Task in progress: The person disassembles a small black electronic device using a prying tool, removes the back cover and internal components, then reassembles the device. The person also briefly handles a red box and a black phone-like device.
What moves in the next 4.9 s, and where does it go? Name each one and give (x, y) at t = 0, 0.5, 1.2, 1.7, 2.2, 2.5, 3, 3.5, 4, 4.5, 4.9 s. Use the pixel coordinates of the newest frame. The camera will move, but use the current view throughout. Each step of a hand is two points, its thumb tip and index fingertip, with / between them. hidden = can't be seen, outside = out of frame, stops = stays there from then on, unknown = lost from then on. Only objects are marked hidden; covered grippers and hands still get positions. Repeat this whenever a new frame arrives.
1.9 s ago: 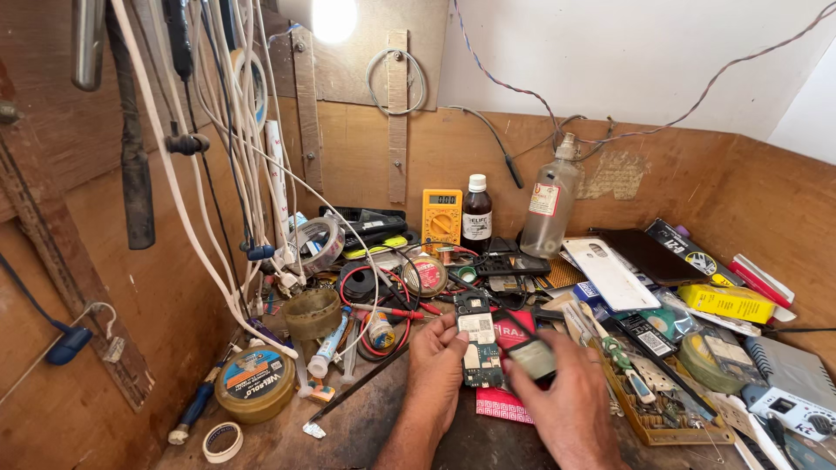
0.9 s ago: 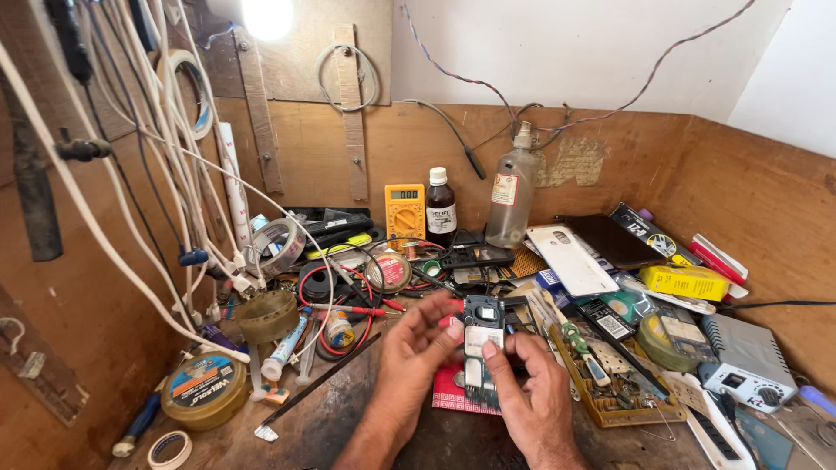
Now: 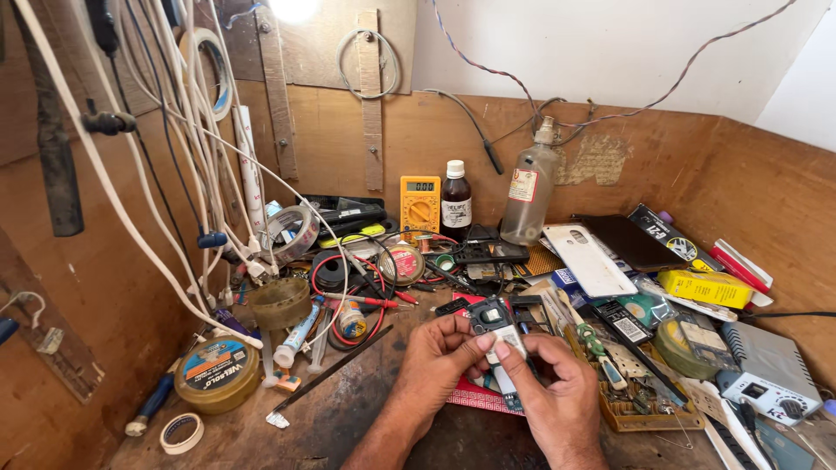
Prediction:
green phone circuit board: (503, 350) (501, 347) (496, 342) (531, 326) (524, 328) (523, 326) (578, 326) (576, 318) (572, 319) (561, 321) (504, 320)
black phone front housing with keypad: (453, 308) (453, 308) (453, 308) (479, 336) (485, 353) (479, 341) (479, 333) (482, 335) (484, 334) (481, 335) (476, 337)
left hand: (489, 338)/(488, 338) (488, 330)/(491, 335) (476, 320)/(479, 332) (436, 311)/(424, 309) (460, 329)/(437, 310) (448, 316)/(437, 297) (439, 301)/(445, 288) (443, 301)/(448, 292) (444, 302)/(447, 292) (440, 298)/(446, 291) (434, 300)/(445, 297)
right hand: (502, 350)/(504, 349) (502, 357)/(510, 350) (479, 360)/(504, 327) (519, 338)/(540, 322) (511, 341)/(537, 327) (512, 338)/(535, 323) (586, 321)/(566, 315) (613, 312)/(554, 297) (609, 314)/(548, 300) (589, 321)/(544, 306) (494, 340)/(520, 315)

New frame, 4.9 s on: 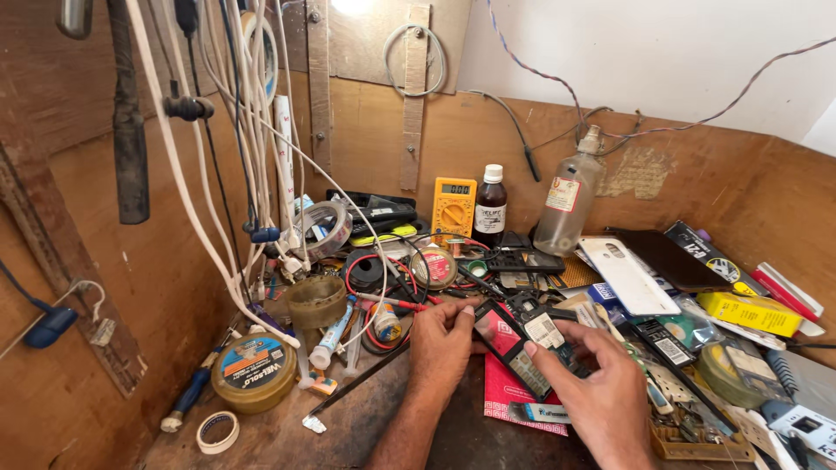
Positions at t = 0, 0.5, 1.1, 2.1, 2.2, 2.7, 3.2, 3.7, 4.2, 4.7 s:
green phone circuit board: (545, 333) (513, 337) (510, 339) (511, 339) (511, 340) (504, 335) (495, 333) (490, 335) (488, 329) (495, 337)
black phone front housing with keypad: (512, 349) (502, 344) (504, 344) (506, 345) (506, 345) (501, 339) (491, 337) (486, 339) (486, 333) (492, 340)
left hand: (470, 308)/(480, 305) (460, 316)/(479, 304) (461, 316)/(480, 305) (463, 314)/(483, 302) (472, 314)/(481, 303) (486, 319)/(472, 291) (479, 312)/(463, 284) (485, 318)/(467, 288) (493, 319)/(473, 296) (500, 327)/(487, 309)
right hand: (535, 353)/(560, 329) (502, 357)/(526, 330) (497, 360)/(521, 333) (497, 362)/(521, 331) (496, 363)/(519, 334) (545, 332)/(533, 330) (521, 347)/(517, 357) (518, 349)/(509, 358) (526, 349)/(514, 354) (530, 341)/(524, 362)

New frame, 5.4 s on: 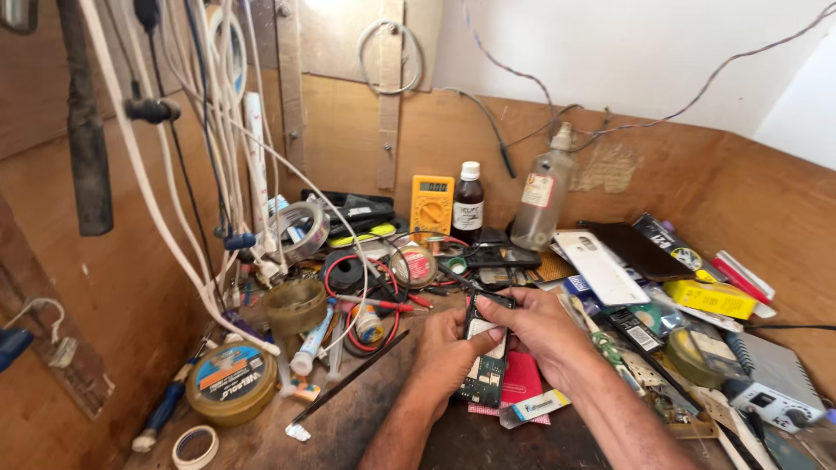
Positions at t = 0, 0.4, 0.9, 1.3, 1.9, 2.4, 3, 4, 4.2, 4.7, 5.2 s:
green phone circuit board: (486, 347) (470, 329) (465, 330) (475, 334) (464, 332) (473, 326) (472, 335) (472, 337) (471, 338) (484, 344) (474, 345)
black phone front housing with keypad: (485, 350) (468, 332) (465, 334) (472, 345) (462, 336) (461, 340) hidden hidden hidden hidden hidden
black phone rear frame: (542, 320) (544, 321) (560, 306) (517, 344) (501, 318) (476, 333) (471, 339) (471, 337) (469, 339) (481, 347) (472, 347)
left hand: (502, 333)/(501, 324) (468, 324)/(472, 306) (462, 322)/(471, 305) (497, 332)/(499, 319) (438, 291)/(472, 296) (445, 297)/(473, 298) (445, 300)/(459, 275) (452, 301)/(470, 278) (464, 301)/(466, 287) (482, 309)/(486, 292) (463, 291)/(474, 290)
right hand: (481, 302)/(481, 306) (532, 344)/(562, 334) (572, 323)/(579, 315) (531, 338)/(526, 305) (512, 324)/(515, 306) (487, 331)/(492, 317) (457, 404)/(480, 285) (458, 395)/(482, 291) (457, 390)/(474, 292) (490, 297)/(490, 303) (487, 294)/(485, 302)

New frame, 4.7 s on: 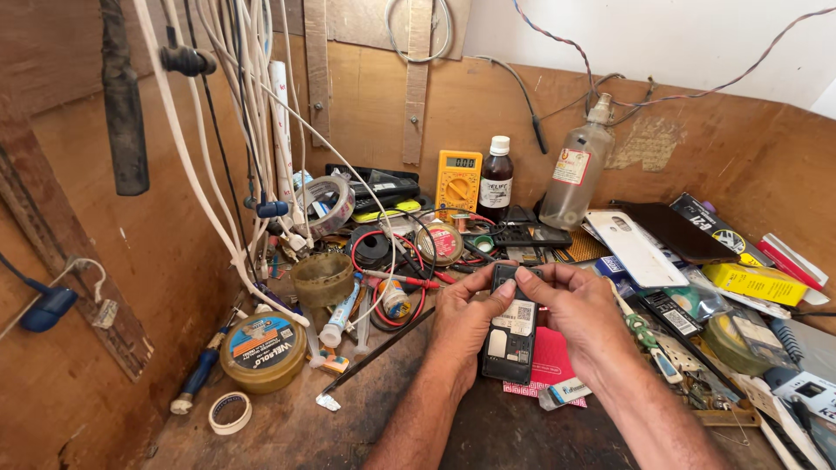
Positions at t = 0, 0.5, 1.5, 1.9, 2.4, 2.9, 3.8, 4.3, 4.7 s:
green phone circuit board: (513, 321) (504, 321) (500, 320) (506, 321) (545, 277) (533, 296) (536, 286) (586, 271) (637, 254)
black phone rear frame: (511, 324) (503, 323) (500, 322) (506, 324) (543, 277) (531, 296) (536, 286) (586, 271) (639, 257)
left hand: (513, 286)/(516, 268) (494, 266)/(504, 266) (485, 264)/(498, 259) (500, 274)/(507, 266) (518, 288)/(526, 277) (510, 304)/(515, 288) (517, 318)/(508, 280) (547, 311)/(520, 285) (542, 312)/(528, 303)
right hand: (521, 273)/(520, 279) (519, 270)/(515, 279) (509, 284)/(512, 278) (508, 281)/(519, 279) (582, 255)/(581, 255) (557, 270)/(553, 268) (551, 281)/(554, 272) (599, 279)/(584, 284) (658, 246)/(656, 263)

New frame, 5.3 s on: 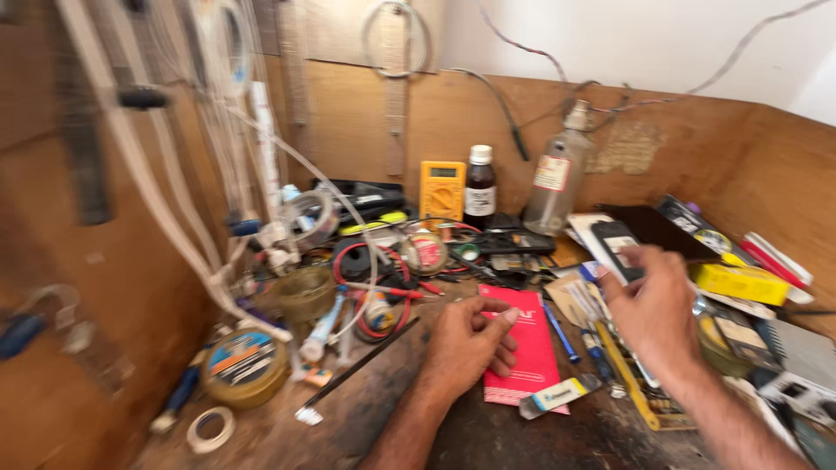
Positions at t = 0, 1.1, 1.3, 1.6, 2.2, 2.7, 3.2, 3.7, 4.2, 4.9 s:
flat metal prying tool with label: (558, 396) (558, 396) (558, 396) (558, 396) (558, 396) (558, 396) (558, 396) hidden hidden (519, 394)
black keypad phone: hidden outside hidden hidden hidden hidden hidden outside (443, 316) (469, 299)
left hand: (509, 317)/(508, 316) outside (12, 320)/(16, 302) (33, 328)/(24, 320) (44, 339)/(32, 316) outside outside outside (415, 287)/(461, 290) (450, 269)/(464, 265)
right hand: (605, 274)/(626, 260) outside/(157, 381) outside/(128, 413) outside/(172, 426) outside/(189, 465) outside outside/(281, 468) (437, 387)/(442, 348) (494, 392)/(513, 352) (508, 386)/(513, 357)

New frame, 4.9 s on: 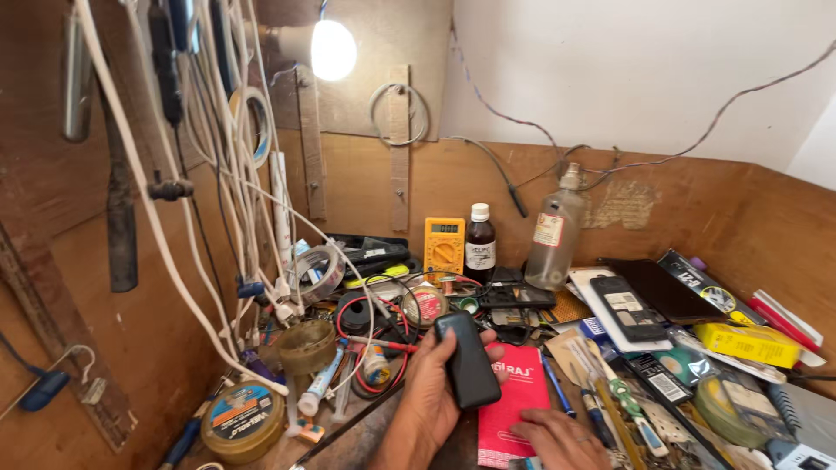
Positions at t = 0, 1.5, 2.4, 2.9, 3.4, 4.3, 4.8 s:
flat metal prying tool with label: (525, 463) (493, 368) (499, 377) (492, 380) (494, 396) (488, 382) (503, 356)
left hand: (446, 328)/(460, 324) (457, 343)/(446, 312) (459, 345)/(443, 319) (461, 345)/(454, 332) (465, 347)/(457, 330) (481, 355)/(458, 330) (488, 362)/(464, 329)
right hand: (513, 454)/(517, 421) (493, 368)/(496, 351) (492, 373)/(496, 359) (490, 384)/(486, 372) (489, 388)/(484, 377) (489, 384)/(488, 369) (501, 345)/(500, 332)

